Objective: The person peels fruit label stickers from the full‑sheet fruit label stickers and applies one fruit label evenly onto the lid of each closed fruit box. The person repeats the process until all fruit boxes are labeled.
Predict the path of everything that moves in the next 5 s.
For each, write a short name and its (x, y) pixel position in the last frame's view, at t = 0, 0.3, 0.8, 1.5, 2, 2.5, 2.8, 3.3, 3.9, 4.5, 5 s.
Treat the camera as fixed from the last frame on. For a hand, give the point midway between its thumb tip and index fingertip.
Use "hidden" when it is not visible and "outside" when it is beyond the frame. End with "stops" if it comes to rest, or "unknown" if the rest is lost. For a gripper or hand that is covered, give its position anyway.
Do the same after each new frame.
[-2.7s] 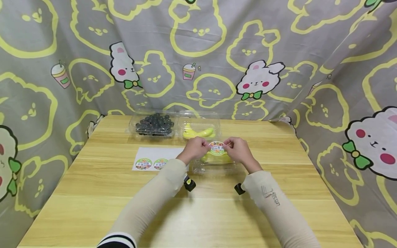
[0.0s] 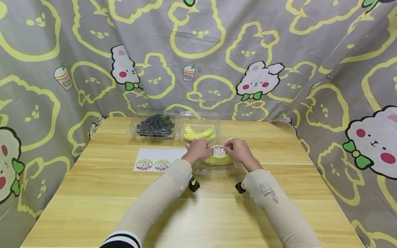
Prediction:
left hand: (209, 152) (209, 152) (209, 153) (210, 153) (209, 153) (213, 151) (217, 149) (216, 153) (219, 153) (218, 159) (217, 160)

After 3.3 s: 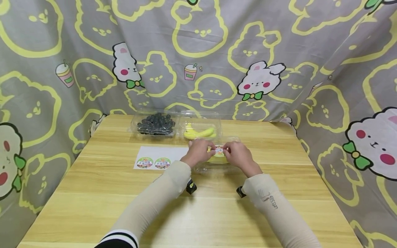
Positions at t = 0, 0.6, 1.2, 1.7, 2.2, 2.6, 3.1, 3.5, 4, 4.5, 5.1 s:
clear plastic box of bananas: (217, 157) (217, 156) (217, 156) (218, 156) (220, 155) (222, 155) (225, 155) (232, 154) (241, 153) (248, 152) (252, 147)
round colorful fruit label sticker: (219, 150) (219, 150) (218, 150) (220, 150) (220, 150) (223, 149) (224, 150) (230, 149) (241, 148) (250, 148) (253, 142)
left hand: (217, 152) (219, 152) (218, 158) (217, 159) (218, 160) (221, 161) (219, 161) (214, 157) (207, 154) (198, 154) (179, 159)
right hand: (224, 152) (220, 151) (222, 154) (229, 155) (230, 156) (225, 162) (225, 164) (232, 162) (244, 161) (252, 160) (255, 153)

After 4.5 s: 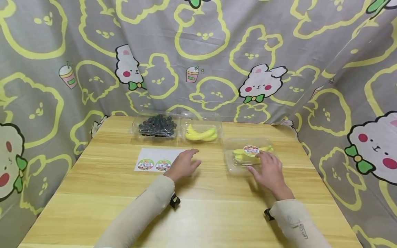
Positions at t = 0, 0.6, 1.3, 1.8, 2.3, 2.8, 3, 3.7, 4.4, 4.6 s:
clear plastic box of bananas: (249, 154) (253, 149) (252, 145) (250, 140) (250, 135) stops
round colorful fruit label sticker: (251, 150) (254, 144) (253, 138) (251, 133) (251, 129) stops
left hand: (200, 156) (180, 161) (172, 171) stops
right hand: (254, 163) (256, 156) (254, 149) (253, 143) (253, 138) (252, 135) (252, 135) (250, 133) (214, 143) (210, 142)

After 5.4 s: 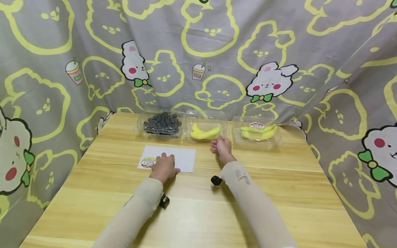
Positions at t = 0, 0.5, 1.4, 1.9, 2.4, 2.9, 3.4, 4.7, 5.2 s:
clear plastic box of bananas: (207, 130) (206, 130) (207, 131) (208, 133) (208, 136) (209, 140) (209, 147) (212, 159) (212, 159)
white sheet of fruit label stickers: (167, 158) (167, 158) (167, 158) (167, 158) (163, 158) (161, 156) stops
left hand: (177, 168) (177, 168) (176, 168) (176, 167) (173, 164) (170, 162) (169, 161) (147, 153) (141, 159)
right hand: (218, 137) (219, 136) (224, 136) (223, 145) (224, 148) (231, 146) (232, 151) (239, 164) (240, 163)

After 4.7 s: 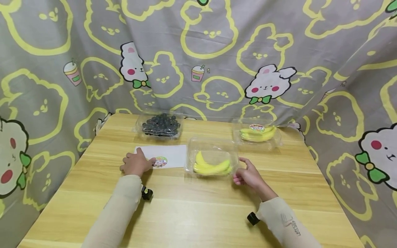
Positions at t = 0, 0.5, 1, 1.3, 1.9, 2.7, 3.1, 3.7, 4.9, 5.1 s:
white sheet of fruit label stickers: (158, 156) (157, 159) (161, 159) (163, 158) (162, 160) (163, 161) (165, 162) (166, 161) (162, 155) (163, 155)
left hand: (146, 155) (140, 160) (143, 158) (147, 154) (147, 152) (149, 151) (155, 152) (156, 152) (154, 144) (155, 144)
right hand: (238, 166) (239, 165) (238, 163) (238, 164) (238, 164) (241, 161) (223, 163) (182, 161) (158, 158) (158, 157)

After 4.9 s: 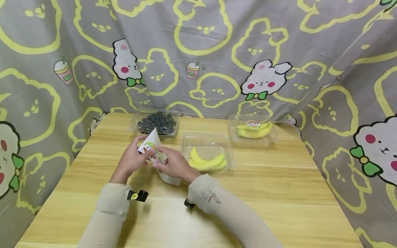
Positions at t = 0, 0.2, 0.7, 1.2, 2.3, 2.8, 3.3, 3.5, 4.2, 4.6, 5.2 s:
white sheet of fruit label stickers: (158, 154) (158, 154) (156, 149) (158, 150) stops
left hand: (149, 143) (150, 143) (148, 144) (154, 151) (157, 154) stops
right hand: (154, 157) (154, 156) (154, 156) (154, 154) (156, 156) (156, 155) (157, 156) (157, 156) (158, 156) (159, 155) (163, 153)

